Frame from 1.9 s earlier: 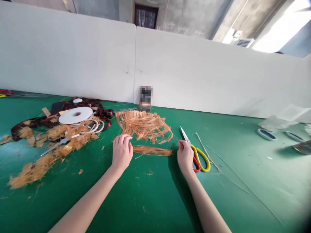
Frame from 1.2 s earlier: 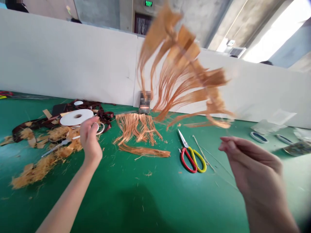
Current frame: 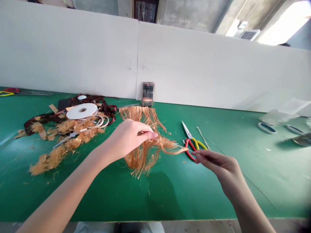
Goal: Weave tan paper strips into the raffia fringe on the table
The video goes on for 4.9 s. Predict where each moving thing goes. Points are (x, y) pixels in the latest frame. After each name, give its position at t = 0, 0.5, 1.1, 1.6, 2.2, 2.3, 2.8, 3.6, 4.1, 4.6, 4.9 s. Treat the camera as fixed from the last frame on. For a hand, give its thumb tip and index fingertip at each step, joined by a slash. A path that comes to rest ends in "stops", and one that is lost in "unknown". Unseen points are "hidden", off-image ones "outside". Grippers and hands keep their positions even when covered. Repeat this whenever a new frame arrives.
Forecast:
tan raffia fringe on a thin wire stem: (148, 146) (149, 147) (150, 134) (149, 140) (149, 150) (150, 150) (149, 151) (149, 150) (144, 160) (146, 164) (152, 165)
left hand: (157, 134)/(155, 140) (151, 138)/(156, 137) (129, 125)/(137, 115) (140, 136)/(142, 133) (144, 136)/(143, 132) (145, 137)/(143, 133) (143, 140)/(141, 130) (136, 135)/(138, 136) (148, 139)/(147, 144) (149, 145)/(148, 147) (150, 147)/(149, 146)
right hand: (196, 156)/(194, 153) (195, 155)/(193, 154) (200, 162)/(197, 163) (197, 164)/(194, 165) (197, 165)/(195, 164) (197, 164)/(196, 165) (198, 163)/(196, 163) (192, 161)/(189, 159) (157, 153)/(146, 150) (156, 154)/(150, 154) (155, 145)/(150, 150)

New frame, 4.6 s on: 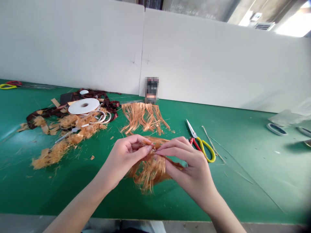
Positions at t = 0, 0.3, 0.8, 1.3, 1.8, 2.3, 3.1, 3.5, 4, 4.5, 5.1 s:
tan raffia fringe on a thin wire stem: (150, 165) (156, 167) (148, 149) (146, 147) (154, 159) (150, 161) (141, 162) (141, 165) (140, 176) (140, 180) (133, 183)
left hand: (154, 145)/(153, 147) (155, 147)/(154, 145) (140, 129)/(140, 129) (139, 126)/(139, 124) (158, 150)/(150, 132) (154, 150)/(151, 138) (139, 139)/(144, 142) (144, 145)/(145, 149) (146, 152)/(148, 157) (145, 160)/(145, 164) (137, 164)/(143, 162)
right hand: (162, 156)/(155, 156) (162, 146)/(156, 150) (162, 186)/(137, 179) (202, 213)/(192, 190) (158, 148)/(156, 129) (155, 146)/(162, 139) (148, 148)/(139, 146) (149, 152)/(141, 153) (150, 164)/(139, 168) (153, 166)/(143, 173) (143, 171)/(134, 175)

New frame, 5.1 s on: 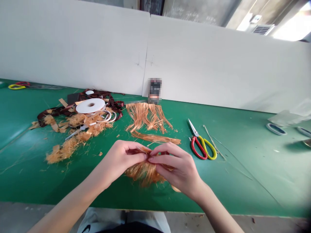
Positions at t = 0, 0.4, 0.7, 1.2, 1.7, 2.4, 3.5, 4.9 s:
tan raffia fringe on a thin wire stem: (147, 170) (148, 171) (148, 169) (152, 168) (149, 164) (151, 172) (151, 150) (154, 146)
left hand: (149, 156)/(154, 153) (149, 151)/(150, 153) (149, 149)/(148, 153) (149, 149)/(149, 150) (150, 150)/(150, 149) (158, 148)/(154, 150) (146, 125)/(145, 125) (151, 125)/(150, 124)
right hand: (155, 161)/(148, 164) (156, 165)/(151, 171) (157, 173)/(149, 171) (182, 184)/(175, 175) (165, 164)/(144, 166) (160, 158)/(148, 163) unknown

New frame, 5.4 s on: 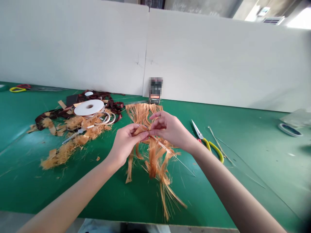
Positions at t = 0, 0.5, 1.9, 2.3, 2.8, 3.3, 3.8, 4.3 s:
tan raffia fringe on a thin wire stem: (155, 152) (149, 148) (160, 153) (158, 155) (157, 156) (162, 153) stops
left hand: (151, 132)/(147, 130) (142, 127)/(139, 126) (147, 138)/(158, 139) (148, 135)/(155, 140) (147, 138)/(160, 139) (146, 133)/(149, 117) (150, 131)/(152, 129) (151, 138)/(154, 134)
right hand: (150, 133)/(151, 120) (164, 131)/(168, 127) (190, 169)/(184, 176) (190, 170)/(184, 177) (191, 173)/(186, 182) (197, 173)/(192, 179) (198, 176)/(191, 183) (200, 175)/(192, 182)

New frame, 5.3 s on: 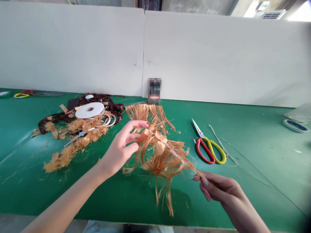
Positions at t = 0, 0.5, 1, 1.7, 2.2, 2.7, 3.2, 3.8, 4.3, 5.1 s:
tan raffia fringe on a thin wire stem: (160, 154) (162, 159) (157, 162) (158, 162) (158, 163) (159, 165) (155, 168) (143, 167) (144, 169) (152, 176)
left hand: (140, 142)/(148, 126) (147, 149)/(161, 149) (143, 142)/(152, 148) (148, 149)/(165, 142) (154, 148)/(165, 149) (154, 151)/(162, 155) (156, 154)/(155, 158) (158, 119)/(159, 127) (148, 113)/(154, 115) (144, 169)/(156, 171)
right hand: (199, 176)/(194, 182) (197, 177)/(190, 182) (195, 178)/(188, 183) (193, 176)/(187, 182) (192, 175)/(186, 184) (191, 178)/(187, 187) (187, 179)/(184, 189) (185, 185)/(181, 198) (185, 189)/(182, 199) (184, 191)/(181, 203)

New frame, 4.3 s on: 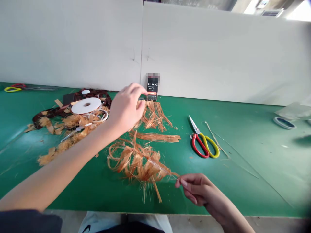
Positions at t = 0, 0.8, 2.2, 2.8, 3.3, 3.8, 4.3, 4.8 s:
tan raffia fringe on a thin wire stem: (140, 162) (148, 168) (148, 172) (151, 169) (144, 146) (144, 146) (142, 144) (137, 153)
left hand: (144, 107)/(150, 110) (140, 161)/(152, 163) (148, 163)/(141, 175) (154, 170)/(152, 166) (141, 175)/(157, 175) (148, 158)/(145, 151) (142, 157)/(145, 156) (141, 175)/(145, 172)
right hand: (179, 179)/(176, 189) (177, 181)/(174, 192) (175, 182)/(171, 193) (176, 181)/(172, 191) (179, 172)/(176, 180) (172, 169)/(169, 176) (169, 164)/(164, 171) (168, 167)/(162, 171)

